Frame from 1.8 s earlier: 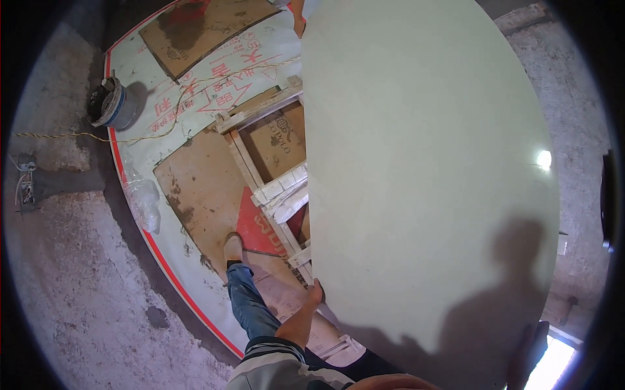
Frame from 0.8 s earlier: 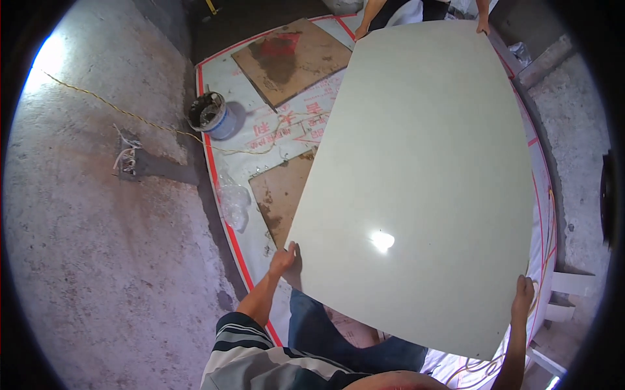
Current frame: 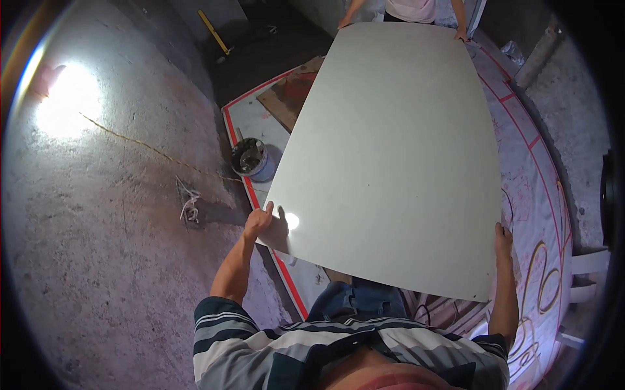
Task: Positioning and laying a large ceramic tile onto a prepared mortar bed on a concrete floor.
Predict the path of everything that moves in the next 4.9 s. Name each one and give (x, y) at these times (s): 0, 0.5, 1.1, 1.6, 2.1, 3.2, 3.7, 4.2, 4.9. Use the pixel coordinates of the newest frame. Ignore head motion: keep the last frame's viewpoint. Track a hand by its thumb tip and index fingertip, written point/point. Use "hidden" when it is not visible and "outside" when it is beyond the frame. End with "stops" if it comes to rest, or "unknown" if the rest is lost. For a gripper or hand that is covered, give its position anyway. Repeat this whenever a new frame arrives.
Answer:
large glossy pale gray ceramic tile: (391, 141) (380, 126) (356, 114) (334, 104) (341, 109) (341, 107) (345, 109) stops
left hand: (269, 204)/(262, 217) (268, 187)/(261, 199) (259, 172)/(254, 184) (244, 164)/(238, 171) (248, 163)/(241, 172) (248, 165)/(242, 175) (253, 164)/(247, 175) (259, 171)/(252, 179) (258, 175)/(251, 184)
right hand: (498, 223)/(496, 234) (484, 220)/(483, 231) (463, 195)/(462, 208) (436, 184)/(435, 193) (437, 193)/(435, 205) (443, 193)/(441, 204) (447, 197)/(444, 207) (453, 194)/(451, 208) (451, 190)/(451, 204)

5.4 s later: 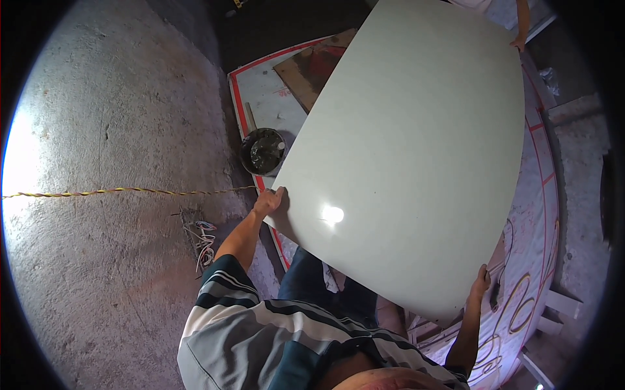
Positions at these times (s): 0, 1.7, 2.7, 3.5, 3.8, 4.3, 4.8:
large glossy pale gray ceramic tile: (411, 142) (418, 153) (406, 143) (394, 137) (405, 139) (407, 142) (413, 130)
left hand: (281, 188)/(270, 195) (293, 185)/(282, 192) (277, 180)/(265, 185) (272, 170)/(262, 174) (274, 169)/(266, 173) (272, 167)/(263, 170) (255, 160)/(257, 153)
right hand: (485, 265)/(478, 273) (480, 275)/(473, 280) (476, 263)/(471, 266) (468, 262)/(468, 265) (464, 270)/(463, 272) (464, 273)/(460, 277) (467, 265)/(460, 274)

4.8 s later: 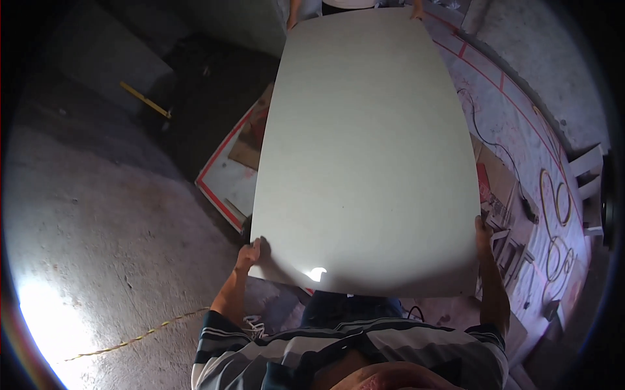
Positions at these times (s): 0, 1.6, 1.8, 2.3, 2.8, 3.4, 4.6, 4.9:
large glossy pale gray ceramic tile: (363, 146) (362, 134) (366, 130) (375, 122) (370, 110) (293, 60) (256, 46) (255, 50)
left hand: (258, 245)/(256, 239) (255, 184)/(246, 198) (257, 181)/(247, 194) (258, 158)/(246, 172) (256, 132)/(245, 147) (232, 65)/(231, 73) (231, 42)/(230, 49) (228, 42)/(224, 49)
right hand: (479, 217)/(479, 227) (469, 229)/(464, 233) (470, 221)/(463, 225) (465, 225)/(459, 228) (457, 220)/(451, 224) (370, 164)/(376, 180) (252, 113)/(260, 128) (231, 131)/(236, 144)

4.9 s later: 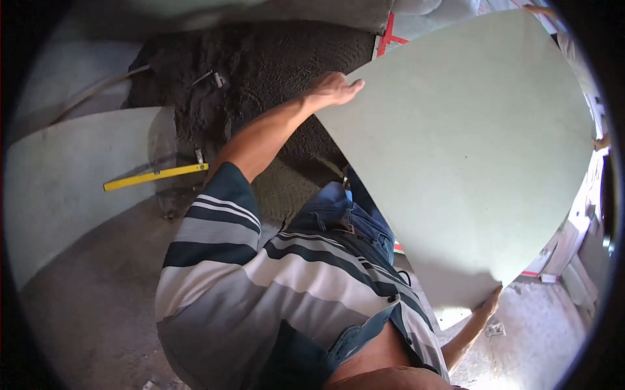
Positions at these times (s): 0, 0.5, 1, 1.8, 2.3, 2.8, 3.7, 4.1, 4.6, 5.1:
large glossy pale gray ceramic tile: (483, 148) (489, 165) (505, 162) (515, 158) (463, 181) (435, 211) (432, 214) (456, 217) (466, 197) (465, 184)
left hand: (361, 84)/(338, 92) (373, 85)/(347, 83) (407, 68)/(381, 63) (430, 60)/(412, 52) (419, 42)/(390, 34) (365, 77)/(344, 67) (313, 126)/(299, 116) (305, 139)/(293, 126) (303, 143)/(292, 133) (303, 144)/(290, 130)
right hand: (501, 285)/(492, 280) (481, 305)/(473, 303) (489, 308)/(480, 308) (495, 333)/(484, 333) (478, 329)/(467, 327) (453, 347)/(445, 344) (403, 360)/(388, 362) (401, 358)/(386, 360) (411, 356)/(395, 362) (415, 354)/(399, 359)

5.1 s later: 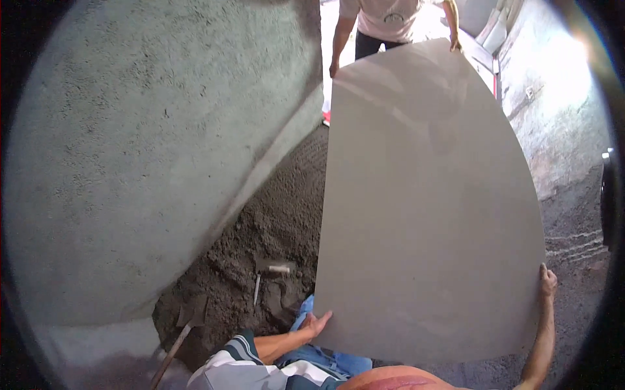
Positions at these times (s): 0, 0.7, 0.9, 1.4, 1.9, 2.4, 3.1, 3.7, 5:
large glossy pale gray ceramic tile: (425, 195) (428, 213) (430, 215) (424, 220) (422, 226) (424, 229) (420, 227) (432, 238) (446, 241)
left hand: (331, 314)/(311, 316) (332, 317)/(312, 317) (333, 319)/(313, 318) (331, 315)/(311, 316) (324, 314)/(308, 316) (320, 313)/(306, 315) (322, 315)/(306, 313) (340, 327)/(320, 327) (357, 333)/(338, 337)
right hand: (543, 266)/(543, 281) (541, 267)/(539, 283) (541, 268)/(540, 284) (532, 264)/(531, 279) (528, 267)/(529, 284) (525, 265)/(526, 281) (524, 266)/(523, 280) (528, 264)/(528, 275) (539, 246)/(539, 253)

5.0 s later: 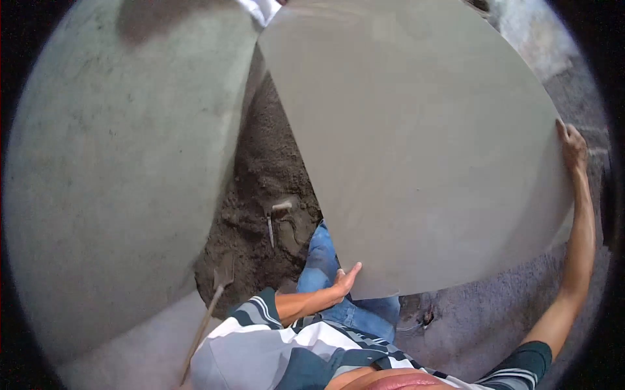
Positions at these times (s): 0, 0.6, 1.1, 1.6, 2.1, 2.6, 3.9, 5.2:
large glossy pale gray ceramic tile: (415, 132) (402, 122) (417, 117) (430, 121) (432, 121) (433, 123) (425, 127) (427, 126)
left hand: (354, 265)/(343, 271) (363, 264)/(352, 273) (359, 264)/(357, 270) (358, 262)/(359, 267) (360, 262)/(362, 267) (361, 263)/(363, 269) (364, 264)/(365, 269) (367, 269)/(368, 271)
right hand: (557, 116)/(561, 127) (549, 89)/(559, 108) (545, 93)/(545, 89) (545, 88)/(548, 93) (546, 92)/(550, 99) (552, 99)/(555, 104) (552, 101)/(554, 106) (554, 104)/(557, 112)

